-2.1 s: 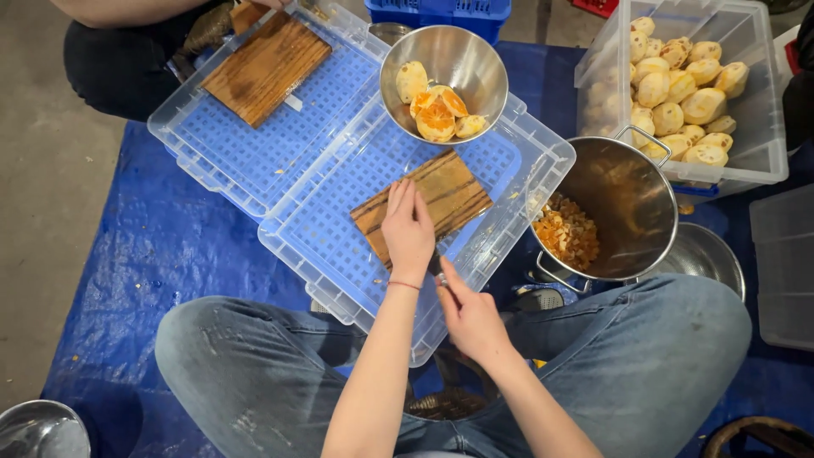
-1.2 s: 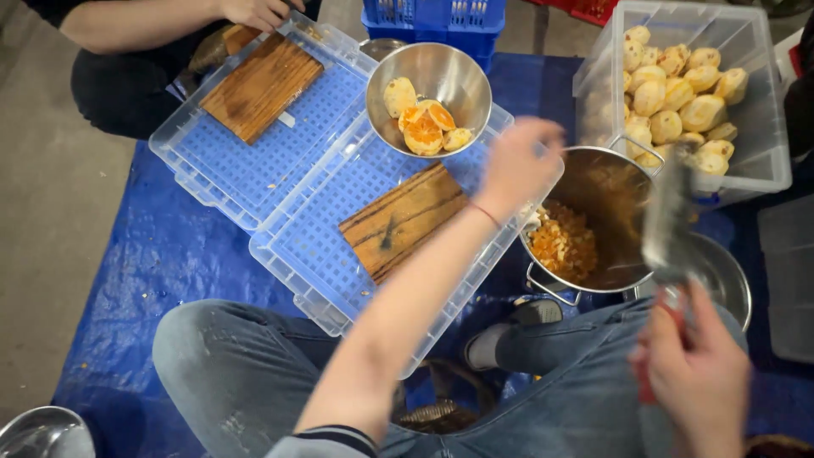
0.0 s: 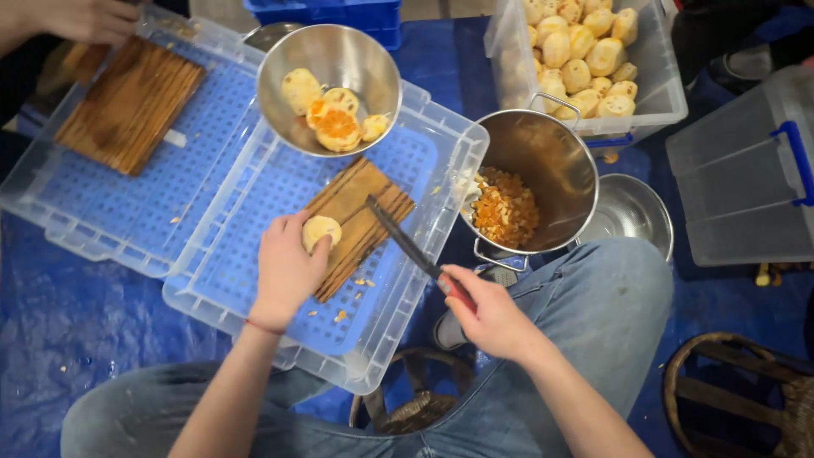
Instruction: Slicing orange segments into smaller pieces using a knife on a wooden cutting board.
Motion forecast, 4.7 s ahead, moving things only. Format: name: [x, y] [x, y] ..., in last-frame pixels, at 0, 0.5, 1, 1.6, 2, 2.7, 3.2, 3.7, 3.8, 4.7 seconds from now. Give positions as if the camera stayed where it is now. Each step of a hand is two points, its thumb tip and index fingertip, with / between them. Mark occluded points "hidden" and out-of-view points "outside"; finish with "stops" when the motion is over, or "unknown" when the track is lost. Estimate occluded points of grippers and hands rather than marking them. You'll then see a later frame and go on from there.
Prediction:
red-handled knife: [417, 254] [357, 278] [364, 277] [342, 276] [359, 296] [382, 289] [338, 256] [349, 268] [358, 275] [330, 266]
left hand: [327, 240]/[307, 215] [318, 250]/[307, 229] [317, 262]/[305, 239] [308, 254]/[309, 246] [311, 252]/[307, 237] [330, 255]/[309, 228] [330, 259]/[313, 234] [326, 256]/[307, 227] [315, 256]/[304, 258] [319, 257]/[316, 237]
right hand: [447, 303]/[440, 269] [394, 338]/[376, 300] [406, 352]/[389, 309] [381, 336]/[363, 293] [398, 362]/[382, 320] [419, 352]/[401, 311] [375, 306]/[357, 269] [389, 328]/[369, 285] [395, 337]/[377, 299] [367, 317]/[349, 276]

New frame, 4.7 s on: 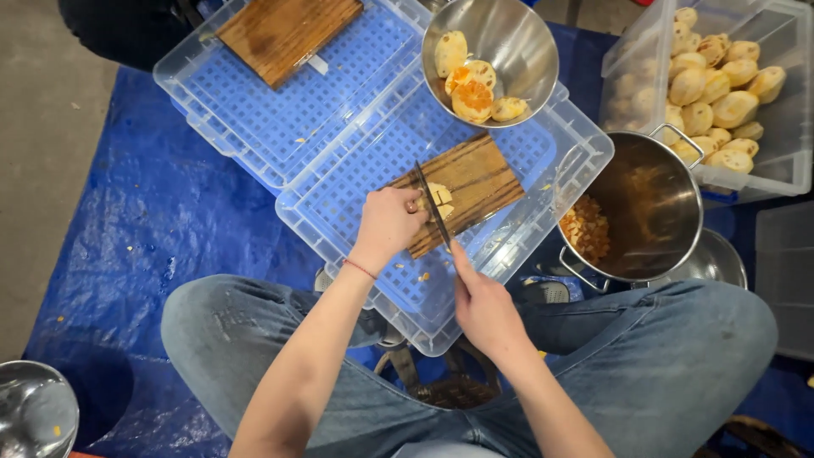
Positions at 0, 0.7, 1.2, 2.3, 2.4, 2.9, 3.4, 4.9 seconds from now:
red-handled knife: [440, 225] [467, 248] [520, 268] [648, 207] [648, 199] [645, 217] [539, 247] [464, 224]
peeled orange slice: [473, 99] [473, 99] [473, 99] hidden hidden hidden [403, 182] [444, 208]
left hand: [421, 216]/[421, 197] [454, 194]/[445, 173] [511, 175]/[511, 155] [426, 114]/[410, 117] unknown
right hand: [461, 283]/[453, 240] [479, 298]/[480, 260] [528, 314]/[532, 269] [636, 250]/[652, 216] [636, 253]/[650, 219] [641, 269]/[655, 231] [550, 301]/[544, 286] [482, 288]/[478, 246]

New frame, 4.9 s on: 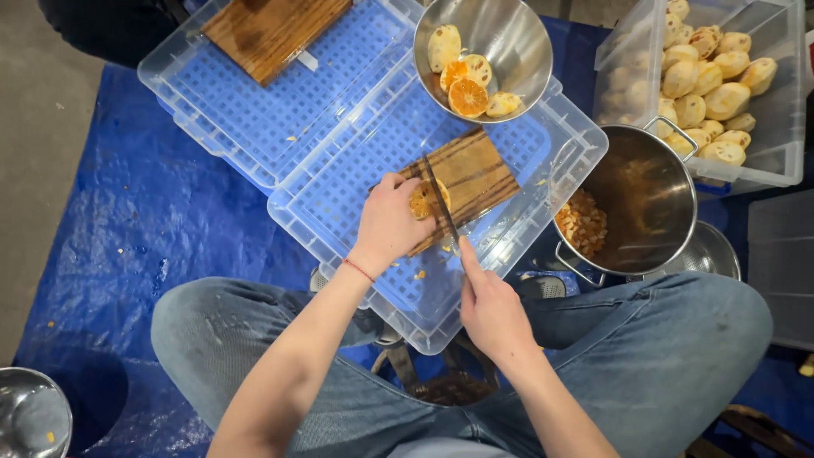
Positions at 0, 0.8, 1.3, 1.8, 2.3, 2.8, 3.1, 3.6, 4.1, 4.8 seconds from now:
red-handled knife: [448, 216] [465, 232] [468, 250] [473, 265] [493, 251] [486, 266] [482, 283] [477, 256] [457, 232] [461, 248]
left hand: [433, 220]/[417, 182] [435, 220]/[421, 184] [433, 219]/[422, 185] [433, 219]/[422, 185] [434, 218]/[422, 183] [427, 217]/[423, 179] [415, 217]/[423, 179] [429, 221]/[421, 185] [432, 223]/[423, 188] [437, 224]/[423, 190]
right hand: [468, 281]/[464, 238] [480, 294]/[479, 249] [495, 317]/[487, 275] [493, 339]/[491, 293] [537, 304]/[517, 265] [537, 319]/[512, 282] [543, 336]/[514, 298] [503, 323]/[500, 279] [477, 302]/[474, 260] [478, 307]/[474, 265]

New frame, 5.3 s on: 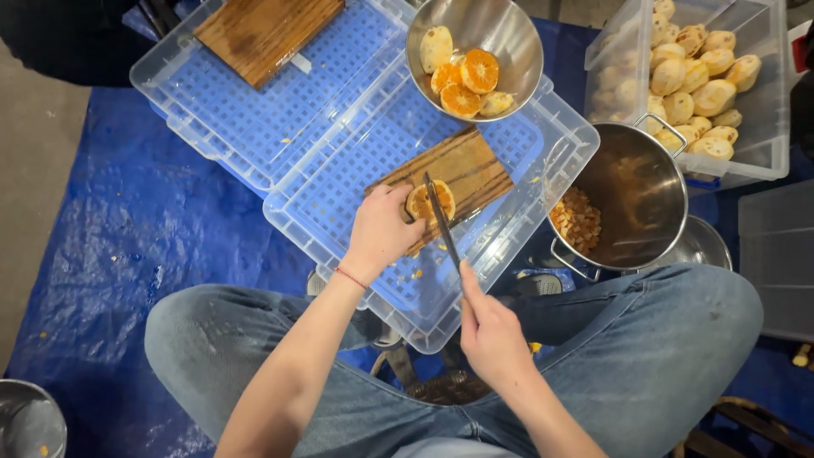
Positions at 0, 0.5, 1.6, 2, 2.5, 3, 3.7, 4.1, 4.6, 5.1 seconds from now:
red-handled knife: [449, 239] [439, 229] [428, 228] [500, 241] [474, 246] [446, 215] [446, 241] [439, 226] [455, 249] [447, 229]
left hand: [426, 220]/[409, 187] [419, 218]/[415, 193] [405, 216]/[405, 202] [456, 195]/[428, 173] [435, 219]/[414, 172] [438, 218]/[417, 185] [430, 217]/[411, 188] [426, 213]/[413, 190] [419, 211]/[411, 193] [428, 217]/[424, 197]
right hand: [465, 303]/[462, 263] [455, 295]/[454, 253] [447, 290]/[442, 248] [503, 315]/[515, 271] [496, 317]/[492, 275] [471, 273]/[461, 231] [470, 306]/[464, 263] [459, 285]/[453, 245] [478, 311]/[468, 267] [466, 286]/[461, 244]

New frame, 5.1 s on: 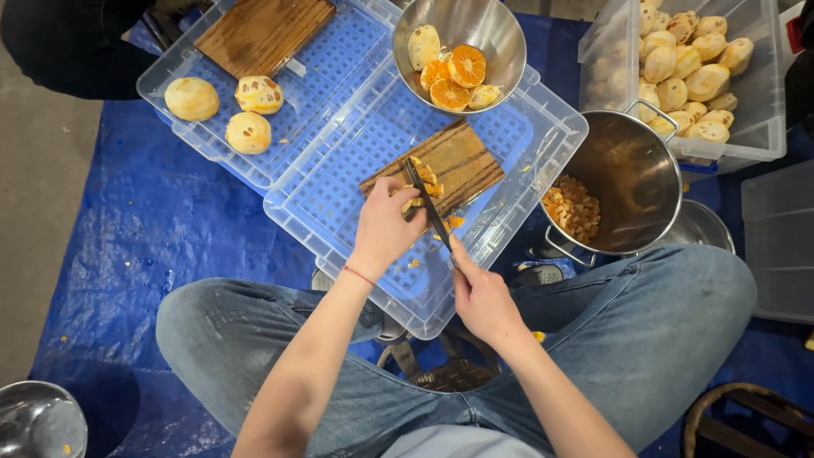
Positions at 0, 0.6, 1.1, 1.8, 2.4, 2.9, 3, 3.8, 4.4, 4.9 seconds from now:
red-handled knife: [438, 223] [455, 251] [450, 233] [447, 238] [450, 232] [449, 237] [449, 238] [446, 231] [497, 235] [510, 230]
left hand: [420, 212]/[416, 193] [417, 204]/[412, 201] [419, 202]/[413, 186] [416, 209]/[413, 203] [415, 211]/[413, 206] [414, 208]/[411, 204] [414, 208]/[411, 206] [411, 212]/[408, 210] [409, 196]/[422, 186] [456, 220]/[457, 226]
right hand: [458, 276]/[452, 237] [478, 310]/[471, 270] [477, 291]/[467, 251] [475, 302]/[467, 262] [477, 288]/[466, 249] [482, 292]/[469, 255] [483, 291]/[471, 256] [478, 287]/[467, 254] [510, 284]/[508, 243] [520, 282]/[523, 243]

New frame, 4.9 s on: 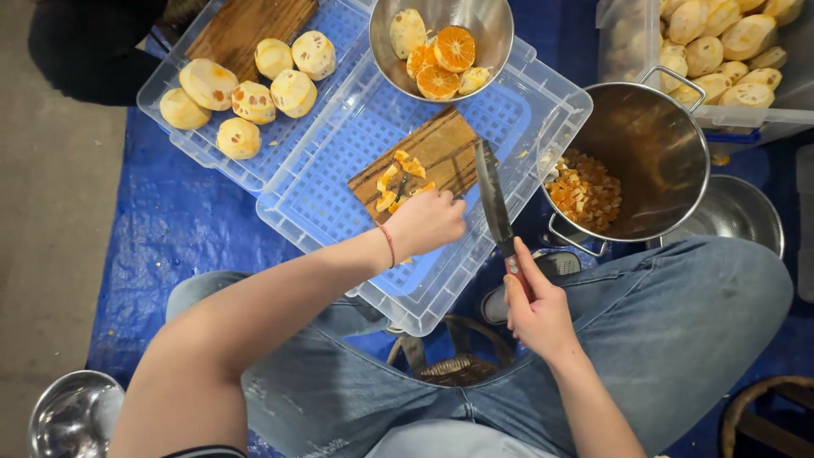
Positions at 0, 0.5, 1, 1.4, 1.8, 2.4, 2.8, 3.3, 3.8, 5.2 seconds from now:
red-handled knife: [500, 226] [476, 234] [481, 228] [487, 225] [463, 208] [423, 243] [580, 226] [732, 165] [647, 153] [457, 220]
round orange half: [454, 48] [454, 48] [454, 48] [454, 48] [454, 48] [454, 48] [454, 48] [454, 48] [454, 48] [400, 179]
left hand: [445, 217]/[447, 224] [411, 204]/[412, 196] [441, 208]/[444, 217] [460, 214]/[457, 227] [393, 203]/[380, 182] [395, 160]/[384, 144] [572, 112]/[572, 100] [529, 106]/[536, 98] [421, 67]/[431, 49] [411, 202]/[386, 158]
right hand: [512, 282]/[515, 241] [495, 280]/[491, 243] [493, 273]/[493, 237] [497, 271]/[499, 234] [476, 253]/[476, 217] [428, 265]/[425, 229] [581, 277]/[593, 237] [723, 211]/[766, 168] [636, 203]/[671, 160] [481, 282]/[476, 239]

